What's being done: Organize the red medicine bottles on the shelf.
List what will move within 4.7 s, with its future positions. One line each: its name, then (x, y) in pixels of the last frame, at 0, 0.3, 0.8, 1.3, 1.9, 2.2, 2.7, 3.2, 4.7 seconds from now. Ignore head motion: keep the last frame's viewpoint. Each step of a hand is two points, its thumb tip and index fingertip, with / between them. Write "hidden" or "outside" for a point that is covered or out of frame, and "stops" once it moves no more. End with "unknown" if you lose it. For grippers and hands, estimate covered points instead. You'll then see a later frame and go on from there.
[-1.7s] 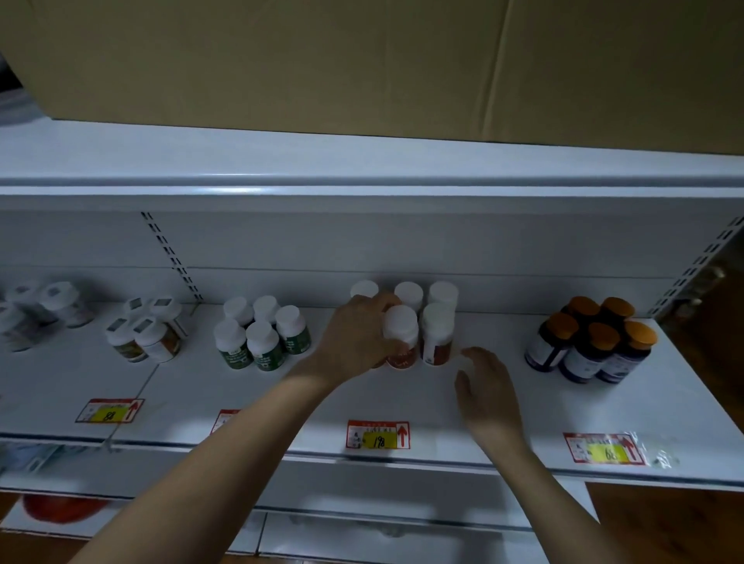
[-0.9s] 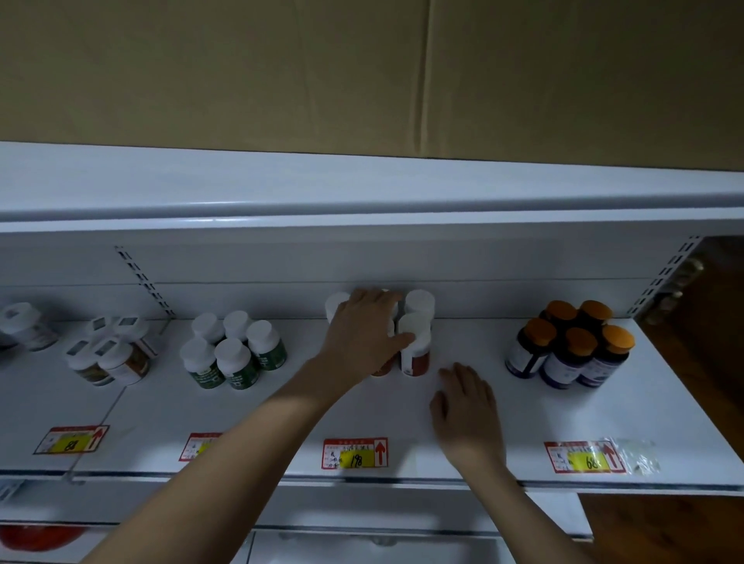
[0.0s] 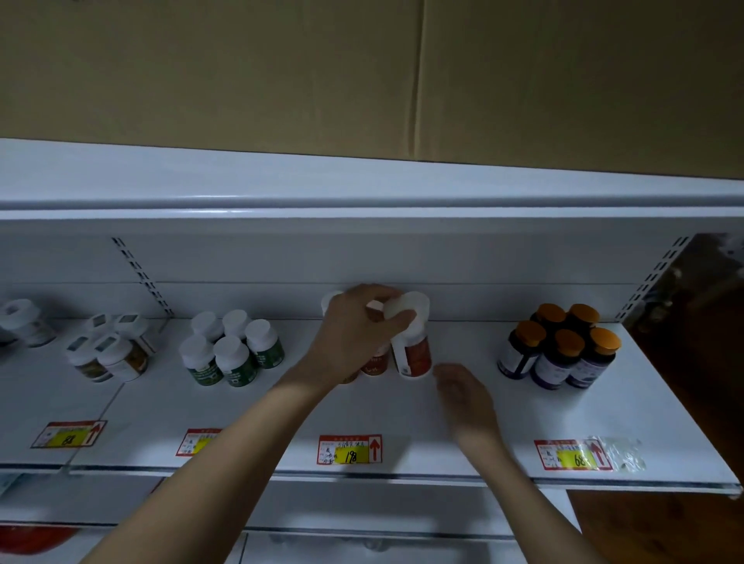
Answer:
white medicine bottle with red label: (408, 341) (379, 365) (333, 360) (308, 358) (307, 350) (304, 350) (300, 354) (300, 362) (340, 371)
left hand: (407, 311)/(401, 294) (377, 313)/(375, 309) (332, 347)/(323, 327) (319, 361)/(310, 336) (307, 351)/(310, 331) (298, 343)/(300, 336) (290, 346)/(296, 333) (310, 347)/(321, 341) (328, 322)/(334, 333)
right hand: (439, 385)/(428, 376) (386, 374)/(383, 345) (356, 375)/(347, 349) (319, 376)/(325, 345) (312, 371)/(325, 339) (318, 375)/(330, 345) (328, 370)/(318, 344) (298, 394)/(326, 348) (351, 309)/(336, 321)

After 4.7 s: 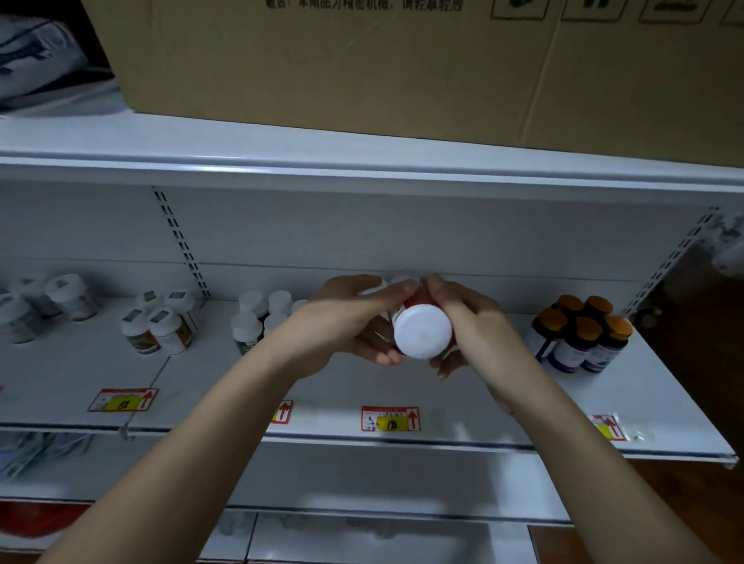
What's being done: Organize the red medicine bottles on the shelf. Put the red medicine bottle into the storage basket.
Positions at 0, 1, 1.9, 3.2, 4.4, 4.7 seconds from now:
white medicine bottle with red label: (422, 327) (391, 307) hidden hidden hidden hidden
left hand: (411, 286)/(402, 302) (409, 318)/(417, 290) unknown
right hand: (430, 275)/(411, 289) (403, 339)/(414, 295) unknown

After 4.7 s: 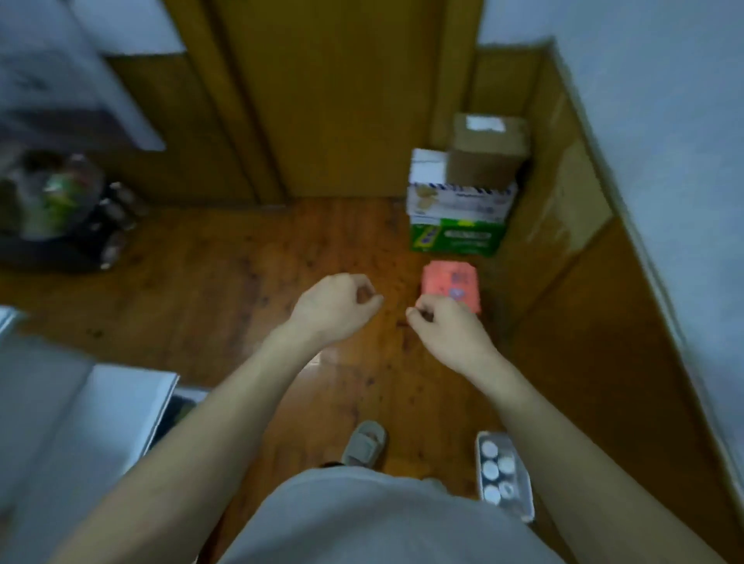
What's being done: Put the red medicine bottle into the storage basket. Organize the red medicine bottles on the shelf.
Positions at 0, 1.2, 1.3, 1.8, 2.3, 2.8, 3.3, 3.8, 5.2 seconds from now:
left hand: (384, 293)/(377, 297) outside outside outside outside outside outside outside outside
right hand: (408, 309)/(421, 331) outside outside outside outside outside outside outside outside

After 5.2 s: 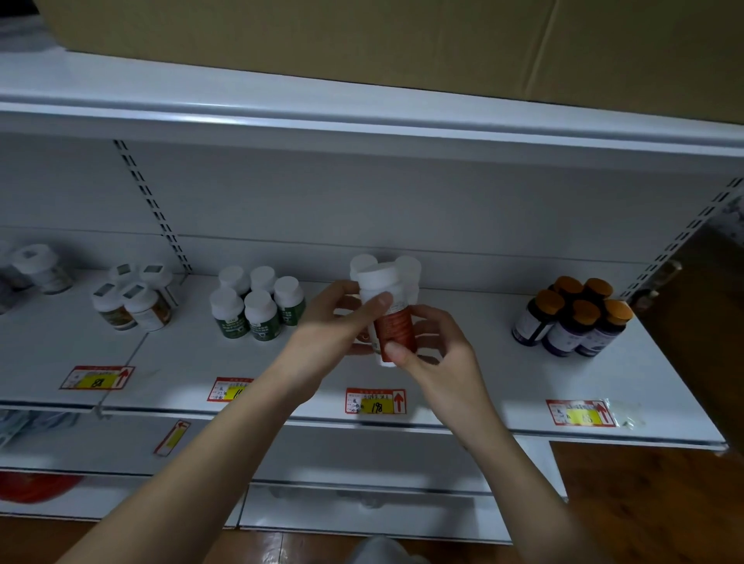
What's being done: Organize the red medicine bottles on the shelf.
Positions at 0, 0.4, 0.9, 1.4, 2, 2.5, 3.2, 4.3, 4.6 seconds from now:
white medicine bottle with red label: (388, 316) (387, 314) (389, 322) (399, 316) (424, 307) (411, 309) (430, 275) (438, 278) (442, 315)
left hand: (383, 295)/(376, 290) (374, 294)/(368, 291) (383, 311)/(374, 287) (407, 330)/(398, 281) (416, 357)/(420, 276) (403, 299)/(400, 246) (419, 230)/(412, 302) (440, 286)/(444, 216) (454, 315)/(454, 267)
right hand: (390, 342)/(406, 310) (396, 340)/(396, 316) (406, 332)/(397, 310) (398, 343)/(407, 304) (412, 350)/(435, 287) (439, 313)/(436, 255) (469, 219)/(430, 301) (446, 310)/(462, 243) (450, 343)/(456, 290)

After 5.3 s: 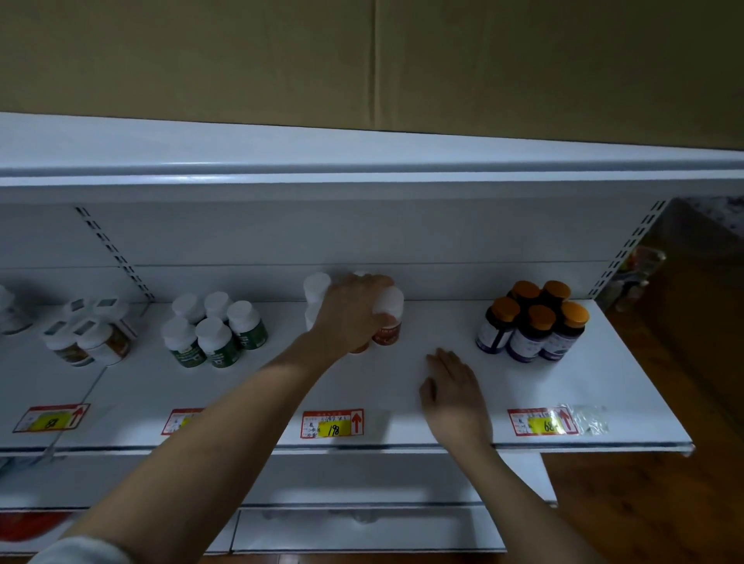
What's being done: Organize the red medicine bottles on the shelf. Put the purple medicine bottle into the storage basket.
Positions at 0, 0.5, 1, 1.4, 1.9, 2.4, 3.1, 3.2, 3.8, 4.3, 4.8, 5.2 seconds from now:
purple medicine bottle with orange cap: (496, 326) (496, 326) (496, 326) (496, 326) (496, 326) (507, 324) (516, 361) (532, 359) (550, 340) (566, 327) (598, 318) (606, 310)
left hand: (392, 317)/(389, 284) (390, 319)/(385, 285) (395, 334)/(387, 317) (425, 358)/(419, 342) (509, 340)/(491, 305) (514, 335)/(505, 298) (522, 369)/(493, 333) (538, 366)/(511, 338) (539, 346)/(529, 332) (560, 329)/(543, 319) (603, 315)/(591, 306) (587, 306)/(580, 301)
right hand: (432, 381)/(431, 364) (431, 383)/(432, 363) (424, 361)/(427, 371) (457, 379)/(474, 409) (574, 367)/(582, 380) (574, 380)/(587, 347) (594, 377)/(582, 363) (575, 376)/(564, 357) (562, 356)/(556, 326) (588, 342)/(571, 314) (589, 350)/(620, 293) (619, 335)/(613, 302)

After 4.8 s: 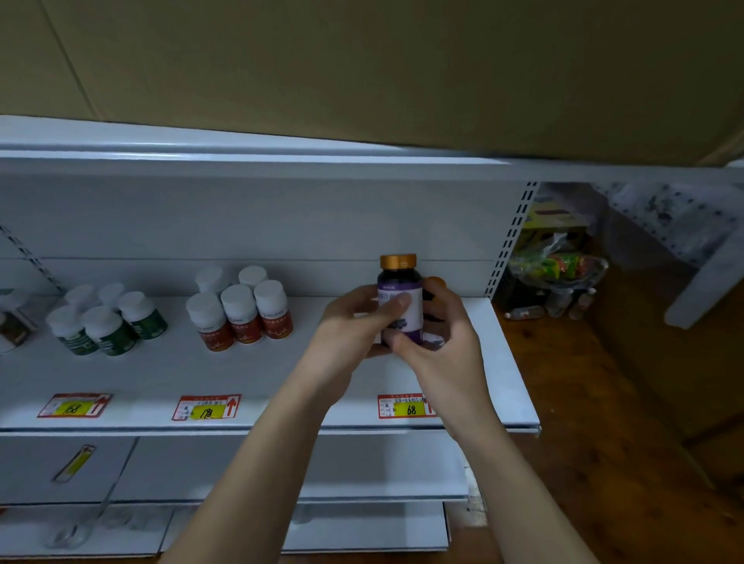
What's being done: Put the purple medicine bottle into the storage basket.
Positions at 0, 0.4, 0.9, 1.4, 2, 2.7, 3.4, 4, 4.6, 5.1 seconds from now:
purple medicine bottle with orange cap: (400, 300) (403, 292) (396, 298) (405, 300) (407, 290) (386, 309) (407, 300) (477, 329) outside hidden
left hand: (404, 297)/(405, 291) (386, 288)/(394, 286) (396, 297)/(394, 289) (405, 326)/(402, 276) (402, 315)/(398, 249) (384, 268)/(379, 325) (419, 295)/(410, 273) (489, 346)/(494, 306) outside unknown
right hand: (389, 328)/(420, 278) (413, 315)/(409, 285) (408, 309)/(408, 287) (394, 333)/(397, 284) (395, 323)/(406, 255) (397, 265)/(383, 319) (411, 312)/(430, 281) (513, 338)/(510, 338) outside unknown

